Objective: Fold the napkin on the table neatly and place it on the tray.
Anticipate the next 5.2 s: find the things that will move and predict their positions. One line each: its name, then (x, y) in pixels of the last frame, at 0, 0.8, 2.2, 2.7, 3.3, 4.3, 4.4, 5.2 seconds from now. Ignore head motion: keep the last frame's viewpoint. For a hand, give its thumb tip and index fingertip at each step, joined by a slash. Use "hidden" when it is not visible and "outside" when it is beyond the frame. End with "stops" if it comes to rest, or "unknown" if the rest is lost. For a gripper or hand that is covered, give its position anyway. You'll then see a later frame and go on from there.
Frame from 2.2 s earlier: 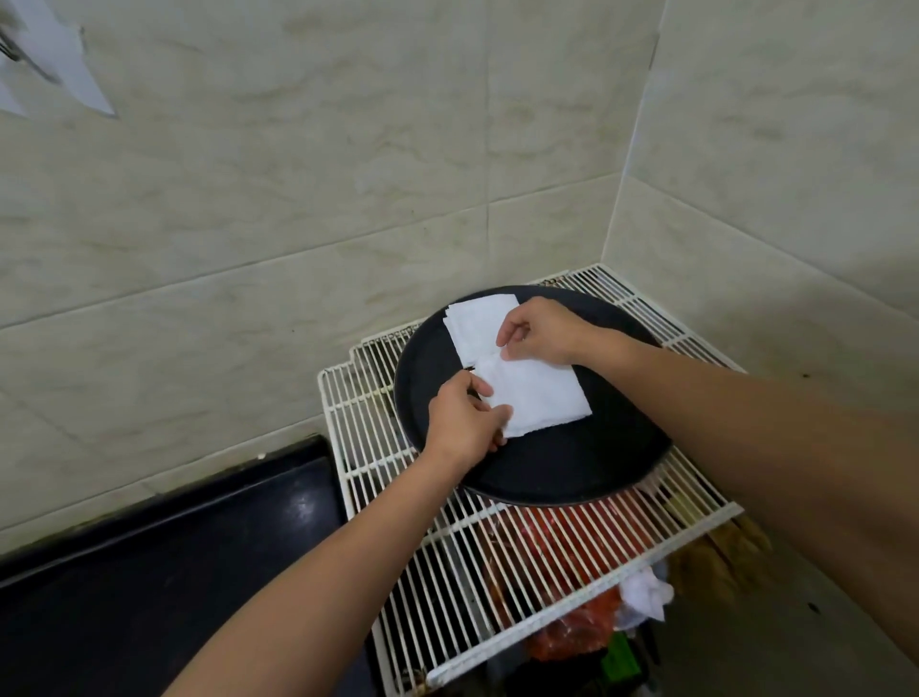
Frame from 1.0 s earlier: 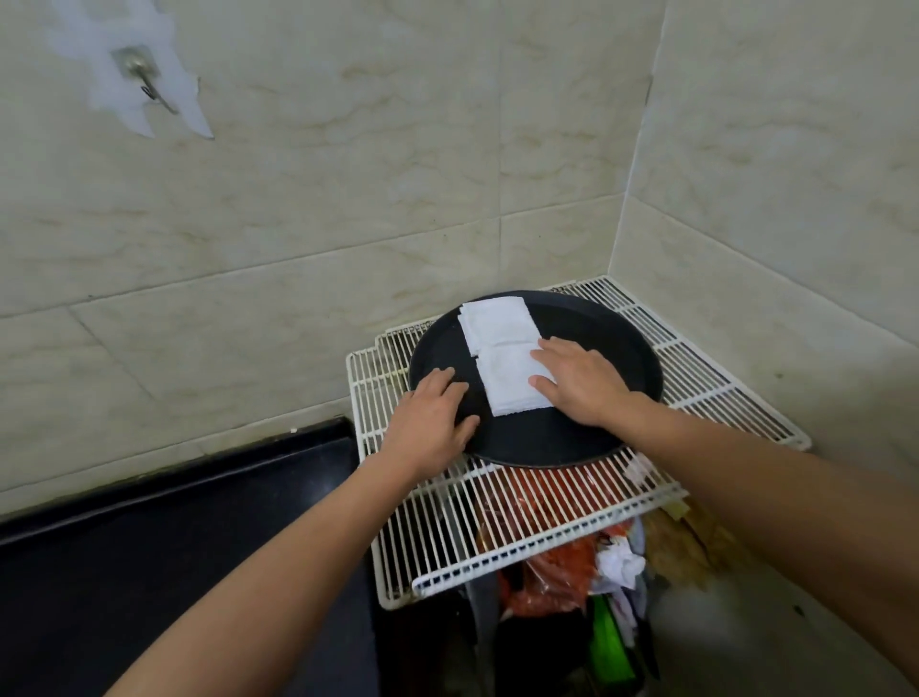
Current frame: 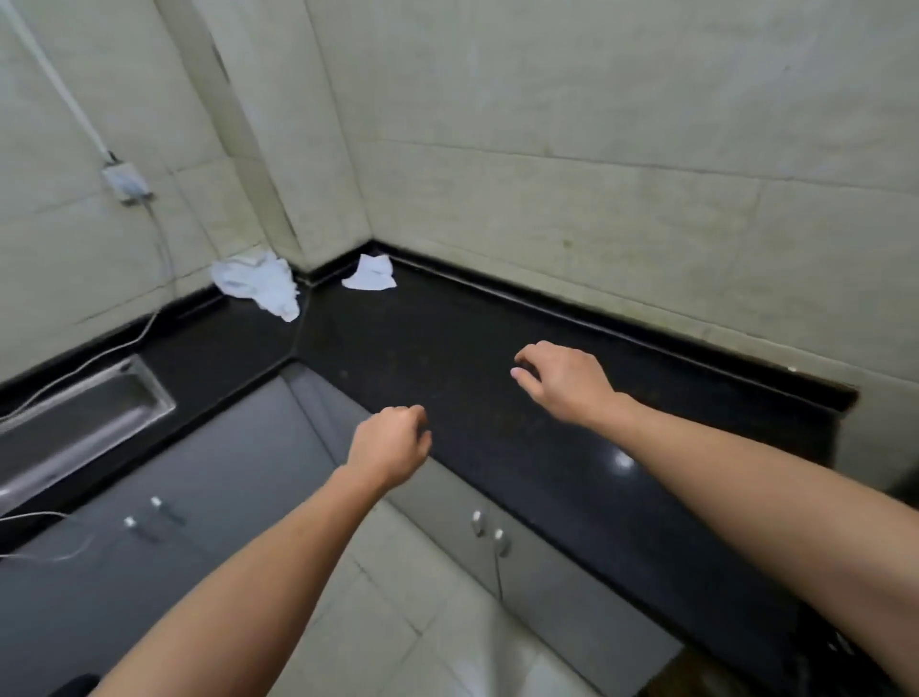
white cloth napkin: (370, 273) (370, 273) (367, 271) (355, 278) (336, 326) (349, 325) stops
left hand: (429, 428)/(423, 426) (306, 327)/(305, 329) (275, 294)/(274, 299) (277, 297)/(279, 300) (295, 326)/(301, 328) (321, 318)/(334, 313) (328, 318)/(341, 307) (300, 351)/(311, 346)
right hand: (514, 367)/(517, 360) (365, 298)/(370, 296) (359, 289)/(365, 283) (350, 283)/(355, 284) (333, 337)/(337, 339) (375, 306)/(381, 300) (365, 309)/(370, 302) (359, 359)/(358, 349)

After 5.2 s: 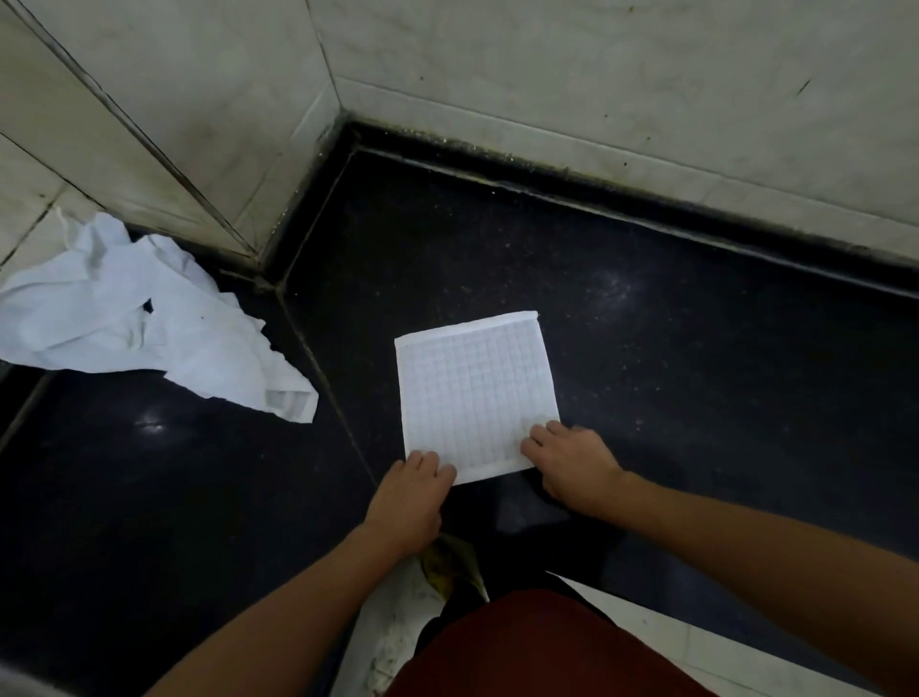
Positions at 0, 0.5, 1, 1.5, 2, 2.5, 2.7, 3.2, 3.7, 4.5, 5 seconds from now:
white cloth napkin: (475, 398) (478, 416) (481, 385) (480, 381) (478, 378) (477, 382) (476, 382) (480, 379) (435, 387) (436, 386) (441, 393)
left hand: (425, 517)/(440, 494) (429, 493)/(431, 496) (402, 372)/(405, 366) (406, 357)/(403, 354) (418, 411)/(406, 404) (418, 415)/(418, 420) (420, 417)/(417, 415) (425, 414)/(420, 371) (338, 438)/(334, 422) (411, 413)/(410, 374) (354, 464)/(350, 440)
right hand: (573, 502)/(554, 476) (557, 482)/(561, 473) (544, 361)/(548, 359) (544, 342)/(550, 343) (551, 378)/(562, 365) (533, 399)/(531, 402) (544, 395)/(550, 394) (527, 359)/(539, 360) (409, 388)/(419, 385) (463, 418)/(463, 411) (428, 373)/(429, 353)

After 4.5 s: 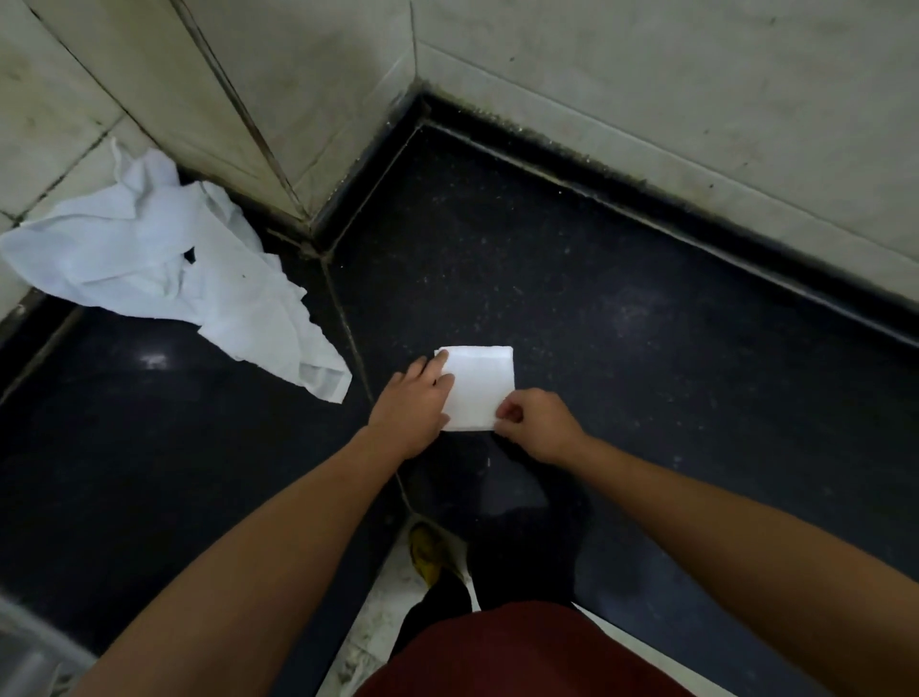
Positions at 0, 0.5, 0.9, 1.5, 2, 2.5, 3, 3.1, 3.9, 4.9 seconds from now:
white cloth napkin: (475, 387) (476, 395) (489, 417) outside outside outside hidden hidden hidden outside
left hand: (446, 410)/(449, 370) (383, 454)/(381, 428) (388, 440)/(390, 418) (741, 576)/(752, 549) outside outside outside outside outside outside
right hand: (499, 424)/(499, 418) (468, 371)/(471, 350) (492, 413)/(502, 395) outside outside outside unknown

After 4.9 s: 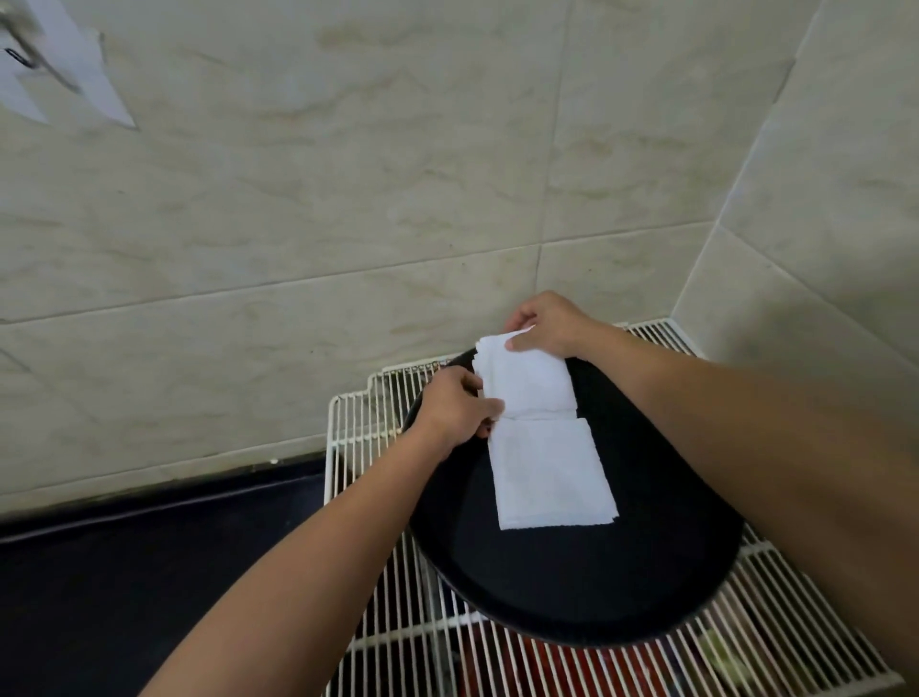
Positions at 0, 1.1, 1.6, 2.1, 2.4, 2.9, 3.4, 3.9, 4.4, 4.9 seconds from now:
white cloth napkin: (526, 377) (503, 408) (503, 408) hidden hidden hidden hidden hidden hidden hidden
left hand: (496, 408)/(479, 396) (382, 440)/(377, 423) outside unknown
right hand: (505, 349)/(510, 338) (478, 361)/(474, 347) outside outside unknown

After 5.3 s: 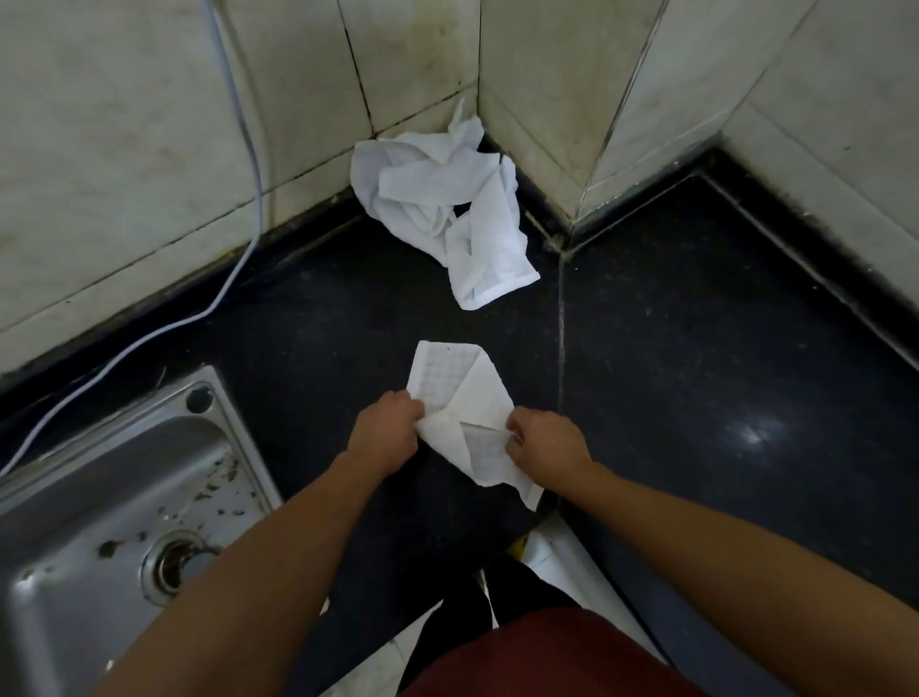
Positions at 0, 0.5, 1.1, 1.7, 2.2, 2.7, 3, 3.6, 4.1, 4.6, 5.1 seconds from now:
white cloth napkin: (467, 417) (479, 442) (476, 441) (474, 450) (475, 445) (475, 419) stops
left hand: (409, 424)/(413, 422) (399, 473)/(412, 460) (440, 459)/(442, 443) (480, 560)/(460, 517) (450, 530)/(446, 526) (398, 407)/(398, 405) (396, 403)/(389, 401) (406, 462)/(406, 425) (414, 454)/(413, 409) (391, 465)/(393, 434) (388, 465)/(392, 436)
right hand: (513, 433)/(513, 429) (540, 410)/(546, 397) (544, 519)/(539, 491) (555, 551)/(547, 521) (554, 489)/(550, 486) (534, 380)/(539, 375) (537, 371)/(551, 369) (540, 409)/(548, 403) (552, 405)/(554, 411) (543, 416)/(560, 415) (547, 400)/(551, 399)

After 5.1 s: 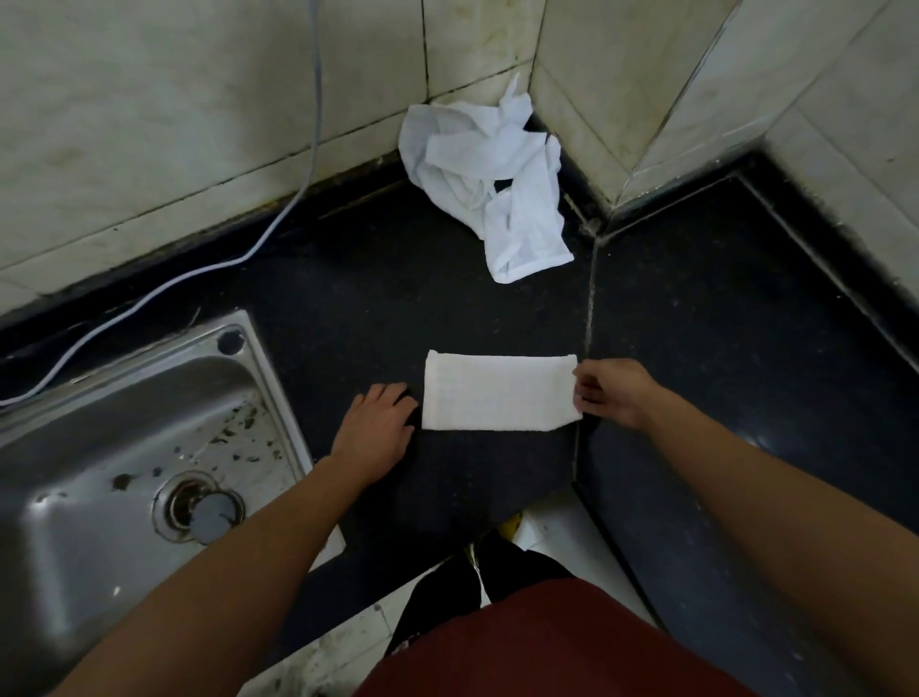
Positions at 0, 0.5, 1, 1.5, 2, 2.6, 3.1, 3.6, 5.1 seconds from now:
white cloth napkin: (501, 391) (500, 392) (454, 392) (452, 388) (459, 390) (473, 392) (755, 533) outside hidden
left hand: (414, 423)/(418, 397) (396, 420)/(397, 397) (366, 422)/(367, 401) (426, 406)/(431, 374) (427, 411)/(429, 374) (380, 426)/(386, 406) (592, 443)/(598, 428) outside unknown
right hand: (573, 376)/(576, 376) (551, 387)/(581, 384) (437, 372)/(451, 371) (466, 407)/(463, 411) (478, 366)/(483, 366) (473, 388)/(481, 383) (770, 491)/(779, 511) outside unknown

